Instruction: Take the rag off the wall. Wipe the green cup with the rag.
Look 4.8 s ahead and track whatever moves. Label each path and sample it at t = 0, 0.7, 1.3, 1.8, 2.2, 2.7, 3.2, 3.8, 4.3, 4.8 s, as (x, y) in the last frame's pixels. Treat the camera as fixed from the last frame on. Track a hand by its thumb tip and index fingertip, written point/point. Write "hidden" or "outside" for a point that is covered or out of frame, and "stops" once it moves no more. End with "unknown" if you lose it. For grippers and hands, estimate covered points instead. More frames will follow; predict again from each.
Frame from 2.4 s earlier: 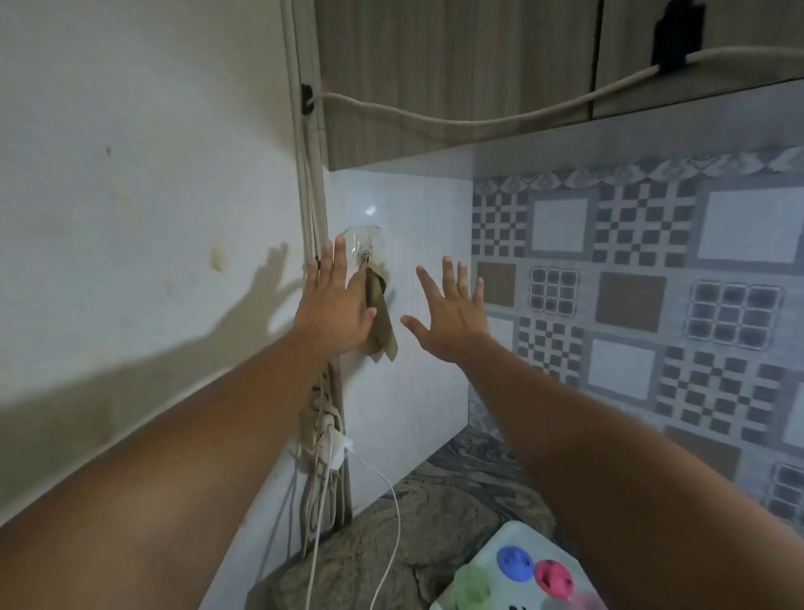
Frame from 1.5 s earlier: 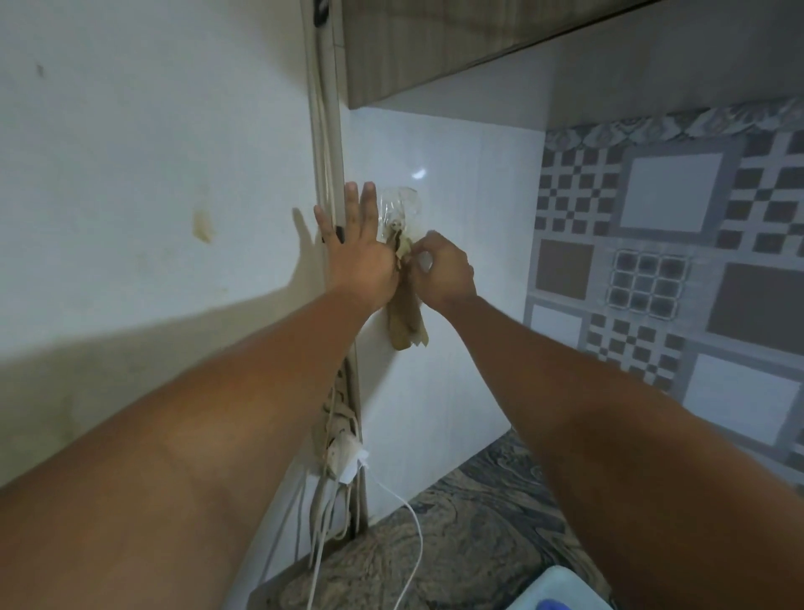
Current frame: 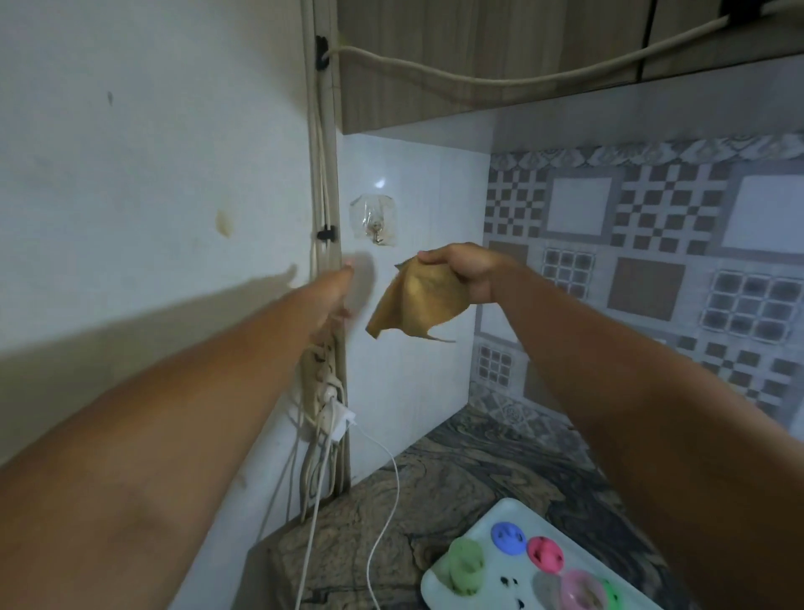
tan rag: (421, 299) (486, 400) (551, 475) (527, 494) (506, 507) (541, 529) (534, 561) (531, 511) (544, 470) (545, 466)
pale green cup: (465, 566) (465, 566) (465, 566) (465, 566) (465, 566) (465, 566) (471, 563) (506, 492) (516, 459) (519, 444)
left hand: (354, 261)/(343, 298) (443, 387)/(444, 386) (518, 453)/(524, 434) (501, 473)/(508, 464) (513, 472)/(517, 465) (500, 461)/(499, 456) (463, 577)/(469, 564) (493, 480)/(498, 477) (499, 438)/(513, 434) (509, 423)/(518, 417)
right hand: (418, 259)/(413, 272) (521, 366)/(525, 373) (584, 447)/(580, 443) (548, 497)/(557, 493) (524, 509)/(530, 499) (549, 504)/(536, 500) (546, 541)/(530, 521) (545, 504)/(535, 480) (493, 492)/(549, 446) (508, 478)/(545, 443)

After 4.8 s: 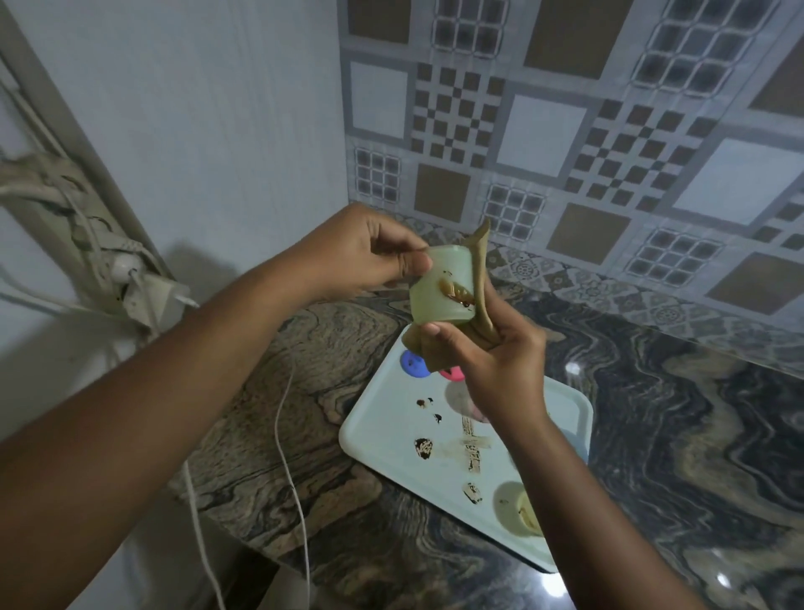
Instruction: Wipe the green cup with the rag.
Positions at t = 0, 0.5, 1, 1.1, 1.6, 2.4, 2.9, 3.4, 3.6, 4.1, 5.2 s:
tan rag: (479, 306) (487, 299) (499, 272) (497, 270) (507, 258) (513, 253) (528, 237) (535, 232) (523, 224) (525, 219) (550, 211)
pale green cup: (443, 285) (446, 281) (456, 273) (456, 271) (464, 263) (470, 264) (482, 247) (488, 243) (480, 262) (477, 260) (500, 225)
left hand: (432, 263)/(441, 250) (436, 257)/(447, 247) (455, 243)/(460, 234) (466, 242)/(459, 238) (463, 239)/(472, 222) (475, 225)/(473, 224) (477, 209)/(483, 202) (486, 213)/(492, 204) (520, 223)/(513, 213) (516, 210)/(517, 200) (480, 192)/(493, 179)
right hand: (433, 332)/(472, 274) (443, 321)/(487, 268) (450, 310)/(506, 251) (437, 313)/(500, 251) (440, 304)/(505, 242) (450, 298)/(523, 246) (456, 282)/(543, 226) (466, 282)/(547, 227) (452, 289)/(525, 232) (455, 283)/(528, 229) (479, 265)/(565, 204)

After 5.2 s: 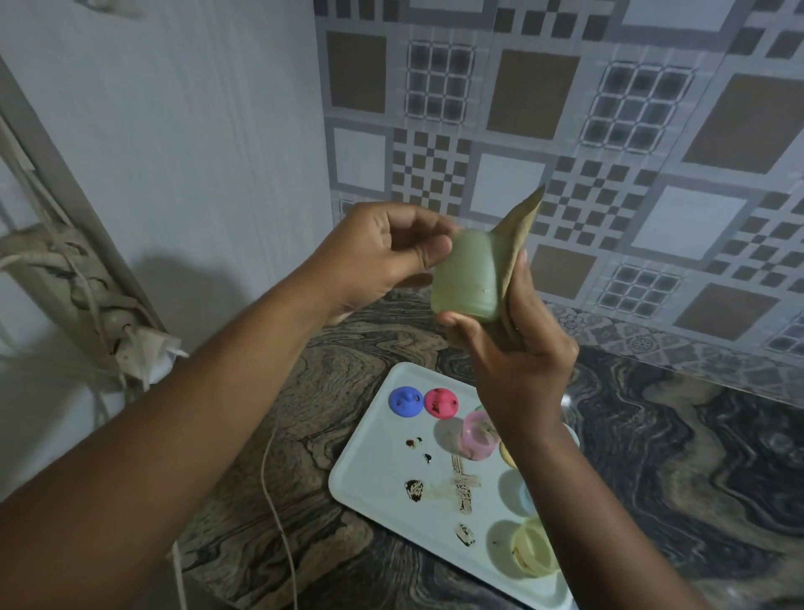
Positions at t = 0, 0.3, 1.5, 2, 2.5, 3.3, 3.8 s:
tan rag: (507, 262) (502, 258) (521, 228) (525, 242) (530, 229) (525, 275) (549, 341)
pale green cup: (466, 274) (464, 290) (476, 250) (476, 263) (481, 252) (481, 290) (511, 352)
left hand: (446, 247)/(457, 236) (479, 249)/(480, 228) (457, 219)/(464, 213) (475, 224)/(473, 223) (468, 218)/(470, 213) (489, 239)/(487, 230) (515, 307)/(511, 305)
right hand: (449, 311)/(522, 255) (434, 318)/(509, 261) (453, 290)/(531, 235) (445, 300)/(528, 244) (452, 292)/(534, 230) (455, 329)/(524, 269) (485, 385)/(548, 331)

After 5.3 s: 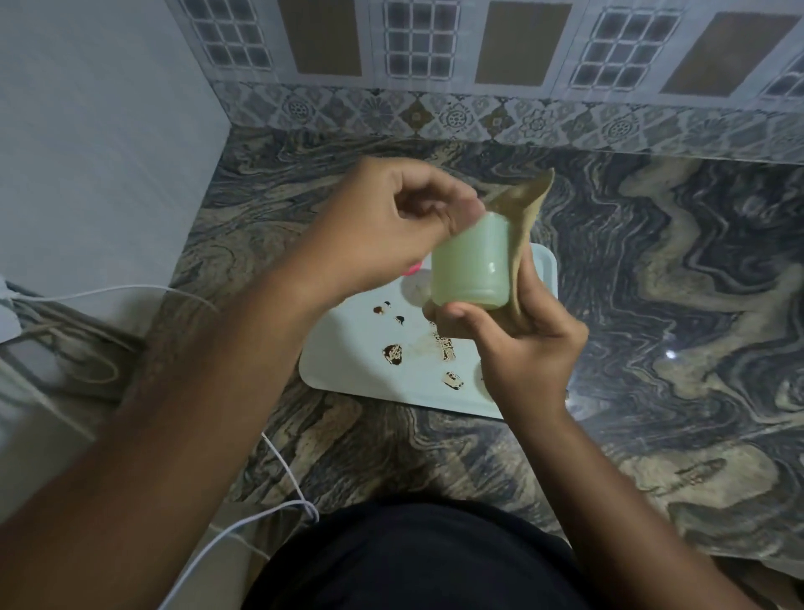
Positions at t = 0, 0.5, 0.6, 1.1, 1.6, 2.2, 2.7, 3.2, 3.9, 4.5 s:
tan rag: (520, 239) (536, 227) (536, 221) (524, 219) (518, 207) (505, 199) (507, 205) (474, 194) (468, 173) (463, 199)
pale green cup: (471, 260) (482, 244) (482, 236) (469, 237) (466, 230) (458, 214) (459, 207) (436, 235) (429, 204) (368, 164)
left hand: (475, 206)/(469, 212) (470, 183)/(470, 199) (448, 195)/(456, 200) (442, 200)/(450, 197) (454, 186)/(460, 188) (438, 174)/(446, 182) (442, 155)/(450, 165) (463, 171)/(458, 174) (419, 167)/(420, 148) (363, 157)/(363, 156)
right hand: (445, 306)/(513, 242) (448, 288)/(533, 221) (452, 282)/(535, 214) (449, 279)/(517, 207) (445, 273)/(523, 204) (521, 238)/(520, 213) (516, 233)/(523, 200) (420, 264)/(481, 196) (419, 251)/(482, 175) (463, 214)/(480, 180)

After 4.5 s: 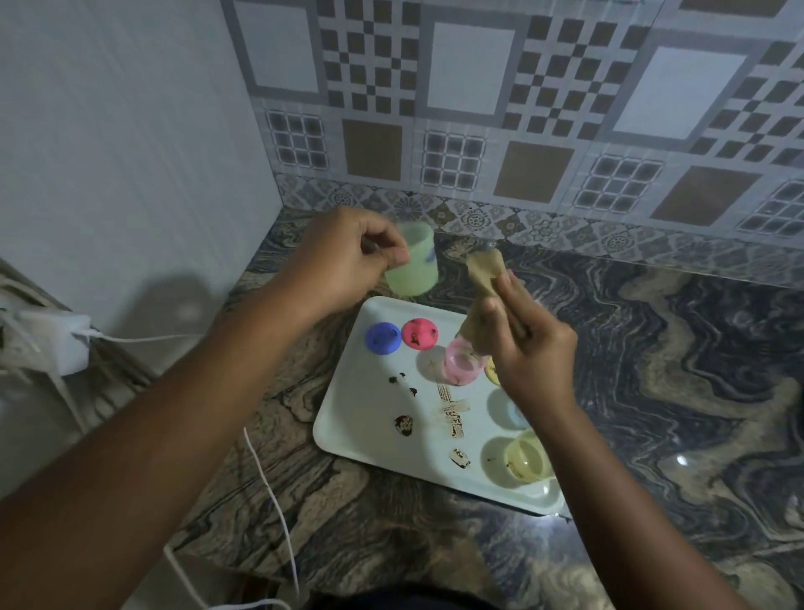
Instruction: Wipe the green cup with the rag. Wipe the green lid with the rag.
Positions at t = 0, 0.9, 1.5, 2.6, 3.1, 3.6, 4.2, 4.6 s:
tan rag: (484, 292) (442, 236) (470, 281) (504, 307) (508, 278) (502, 265) (481, 286) (479, 306)
green spouted lid: hidden (473, 335) (473, 335) (493, 282) (494, 236) (483, 244) (459, 274) (461, 273)
left hand: (407, 253)/(406, 251) (394, 270)/(390, 279) (455, 282)/(453, 280) (483, 275)/(491, 271) (478, 254)/(480, 236) (477, 266)/(482, 232) (456, 285)/(455, 250) (467, 288)/(458, 248)
right hand: (483, 304)/(499, 278) (439, 241)/(438, 241) (486, 259)/(490, 249) (527, 287)/(524, 275) (535, 257)/(531, 241) (517, 269)/(518, 249) (499, 282)/(496, 265) (497, 280)/(498, 265)

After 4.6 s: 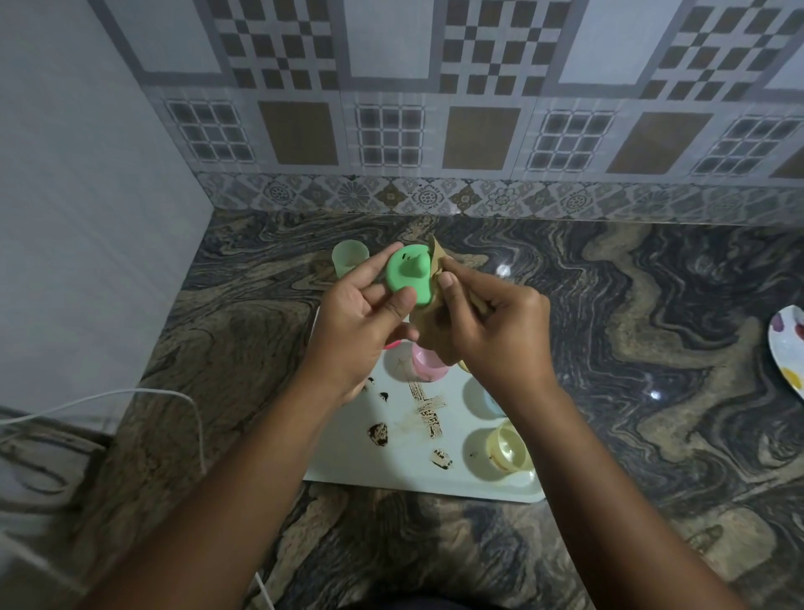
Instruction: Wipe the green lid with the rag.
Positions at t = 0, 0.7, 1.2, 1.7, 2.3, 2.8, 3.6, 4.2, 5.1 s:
tan rag: (435, 308) (430, 320) (431, 324) (442, 296) (447, 289) (460, 279) (451, 289) (449, 300) (454, 300)
green spouted lid: (410, 274) (402, 279) (403, 280) (405, 281) (409, 278) (418, 282) (416, 285) (413, 291) (415, 298)
left hand: (417, 292)/(403, 245) (386, 278)/(391, 253) (383, 285)/(388, 252) (391, 289)/(383, 258) (404, 301)/(392, 261) (413, 303)/(397, 256) (397, 297)/(402, 261) (415, 305)/(399, 254) (405, 310)/(404, 261)
right hand: (450, 277)/(449, 259) (443, 284)/(438, 266) (442, 280)/(434, 267) (458, 280)/(439, 263) (437, 294)/(451, 270) (450, 283)/(458, 269) (456, 288)/(464, 262) (452, 295)/(460, 272) (453, 291)/(462, 270)

